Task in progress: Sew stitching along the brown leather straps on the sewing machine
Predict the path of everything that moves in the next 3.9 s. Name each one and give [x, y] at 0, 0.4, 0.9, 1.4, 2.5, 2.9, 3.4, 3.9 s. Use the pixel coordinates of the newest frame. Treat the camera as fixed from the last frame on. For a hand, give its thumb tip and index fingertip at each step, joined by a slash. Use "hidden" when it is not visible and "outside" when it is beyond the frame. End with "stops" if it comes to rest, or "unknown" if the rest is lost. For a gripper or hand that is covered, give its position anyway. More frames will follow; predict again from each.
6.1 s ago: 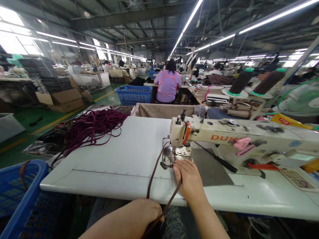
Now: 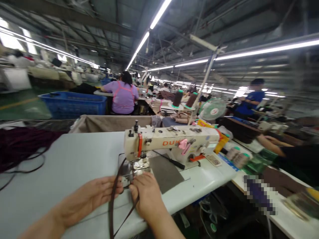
long brown leather strap: [115, 187] [111, 193] [113, 189] [110, 190] [114, 188] [111, 187] [116, 189] [115, 188]

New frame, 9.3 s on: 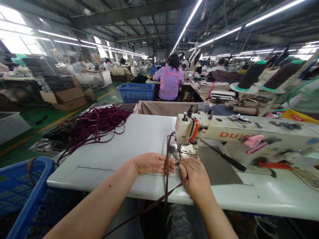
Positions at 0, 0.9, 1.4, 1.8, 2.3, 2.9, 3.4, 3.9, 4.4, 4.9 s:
long brown leather strap: [167, 167] [167, 162] [167, 166] [167, 164] [166, 162] [166, 159] [166, 164] [167, 165] [165, 164] [162, 163]
left hand: [165, 163]/[174, 163] [163, 158]/[171, 156] [165, 159]/[172, 156] [165, 159]/[172, 157] [163, 158]/[171, 157] [163, 159]/[172, 157] [165, 160]/[172, 157] [165, 159]/[172, 157] [165, 155]/[171, 152] [162, 155]/[168, 149]
right hand: [180, 164]/[178, 163] [178, 168]/[178, 162] [180, 165]/[178, 162] [180, 165]/[178, 162] [178, 171]/[179, 162] [178, 171]/[179, 162] [180, 165]/[178, 163] stops

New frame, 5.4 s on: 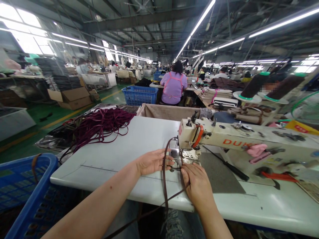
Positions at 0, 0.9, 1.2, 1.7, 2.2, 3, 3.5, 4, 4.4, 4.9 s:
left hand: [166, 156]/[172, 151] [167, 161]/[173, 160] [167, 161]/[174, 161] [168, 162]/[174, 161] [168, 161]/[173, 159] [168, 162]/[174, 161] [169, 158]/[174, 161] [169, 160]/[174, 163] [168, 159]/[173, 161] [168, 161]/[174, 158]

